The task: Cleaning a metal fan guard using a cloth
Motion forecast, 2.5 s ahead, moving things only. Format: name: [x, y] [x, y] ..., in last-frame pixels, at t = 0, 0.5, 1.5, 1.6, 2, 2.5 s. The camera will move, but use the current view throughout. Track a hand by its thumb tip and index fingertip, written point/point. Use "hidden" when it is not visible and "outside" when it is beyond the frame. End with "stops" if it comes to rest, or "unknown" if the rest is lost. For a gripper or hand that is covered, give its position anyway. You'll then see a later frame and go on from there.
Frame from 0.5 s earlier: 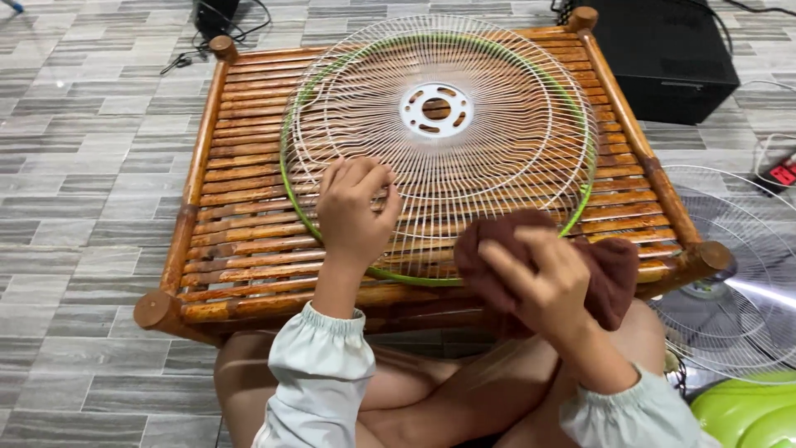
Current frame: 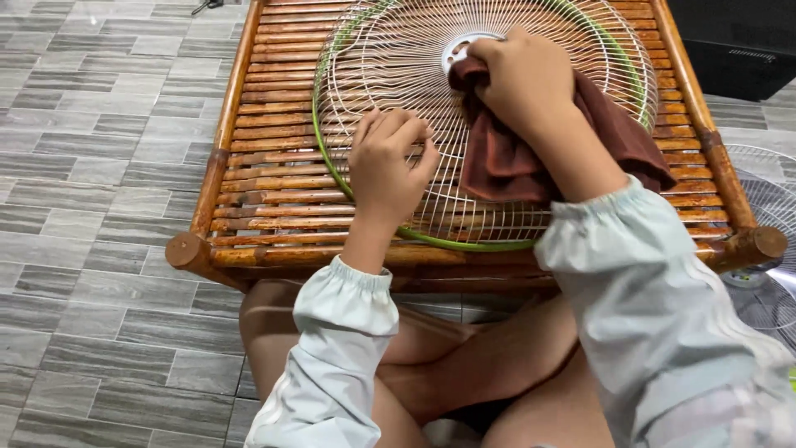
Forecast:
brown cloth: [547, 139] [563, 153] [597, 222] [588, 194] [611, 250] [584, 173]
right hand: [483, 75]/[482, 52] [498, 95]/[497, 76] [548, 168]/[542, 145] [523, 137]/[527, 116] [548, 221]/[558, 202] [506, 127]/[507, 95]

